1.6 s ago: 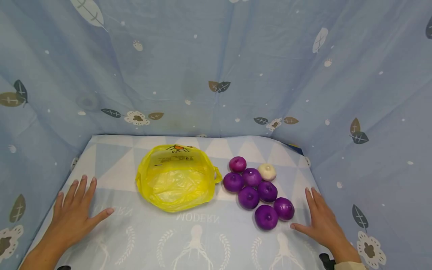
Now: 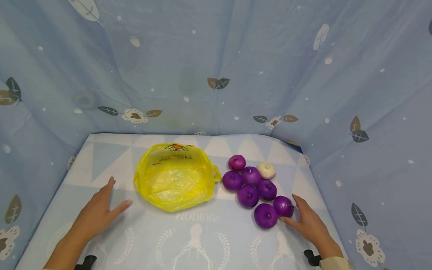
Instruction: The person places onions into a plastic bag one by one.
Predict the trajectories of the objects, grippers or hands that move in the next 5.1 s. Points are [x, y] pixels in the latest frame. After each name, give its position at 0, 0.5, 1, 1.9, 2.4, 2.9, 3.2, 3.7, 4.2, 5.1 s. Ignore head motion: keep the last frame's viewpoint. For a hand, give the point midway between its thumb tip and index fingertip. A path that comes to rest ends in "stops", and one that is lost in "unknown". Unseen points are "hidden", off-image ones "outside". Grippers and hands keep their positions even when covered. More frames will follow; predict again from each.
purple onion: [283, 207] [283, 207] [283, 207] [283, 206] [283, 205] [284, 204] [285, 203] [284, 198] [274, 192] [240, 183]
left hand: [118, 189] [126, 182] [136, 184] [139, 188] [141, 188] [142, 187] [144, 188] [145, 189] stops
right hand: [286, 208] [283, 207] [282, 207] [282, 207] [283, 206] [284, 206] [284, 204] [283, 199] [274, 195] [240, 186]

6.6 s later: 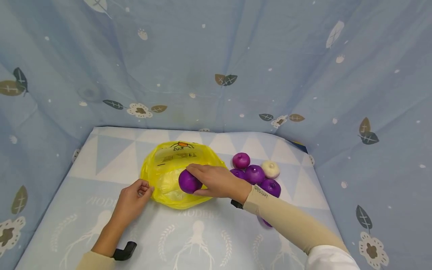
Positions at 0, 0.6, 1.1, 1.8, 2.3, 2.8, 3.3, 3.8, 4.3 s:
purple onion: [190, 181] [169, 179] [160, 168] [160, 161] stops
right hand: [188, 182] [168, 179] [158, 169] [156, 163] [154, 163] [155, 164] [158, 163] [160, 164] [165, 166]

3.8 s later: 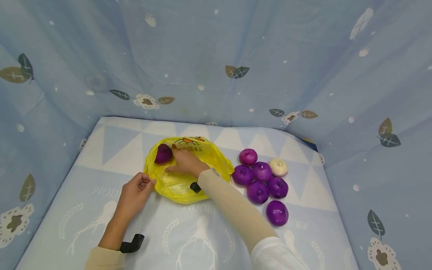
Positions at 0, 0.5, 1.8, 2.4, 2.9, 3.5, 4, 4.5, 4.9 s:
right hand: [166, 157] [171, 160] [217, 188] [241, 193] [258, 198] [269, 205] [274, 210] stops

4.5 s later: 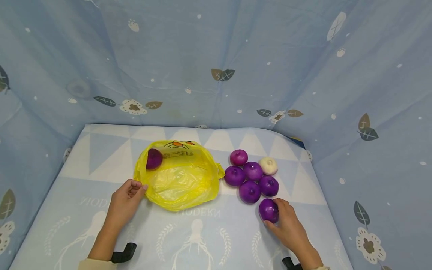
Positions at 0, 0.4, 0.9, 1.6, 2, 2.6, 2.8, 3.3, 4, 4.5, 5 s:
purple onion: [269, 211] [268, 210] [268, 211] [268, 212] [268, 212] [269, 212] [269, 213] [268, 211] [260, 202] [248, 197] [233, 195]
right hand: [268, 211] [267, 211] [268, 210] [267, 210] [268, 210] [268, 210] [267, 210] [265, 207] [258, 199] [246, 196] [231, 194]

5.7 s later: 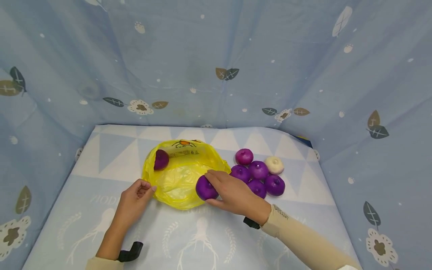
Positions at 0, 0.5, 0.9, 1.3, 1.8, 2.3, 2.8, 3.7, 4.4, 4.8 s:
purple onion: [207, 187] [191, 183] [180, 178] [179, 168] [179, 160] [178, 155] stops
right hand: [204, 189] [188, 185] [179, 178] [178, 168] [179, 161] [179, 157] [178, 159] [178, 160] [180, 167] [186, 181]

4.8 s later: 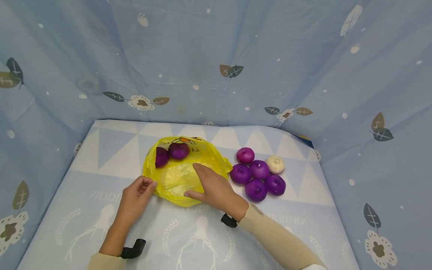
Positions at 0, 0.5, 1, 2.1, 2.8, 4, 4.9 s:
purple onion: [275, 184] [275, 184] [275, 184] [275, 184] [276, 185] [276, 188] [266, 180]
right hand: [187, 179] [206, 191] [236, 187] [275, 183] [275, 186] [277, 189] [266, 182]

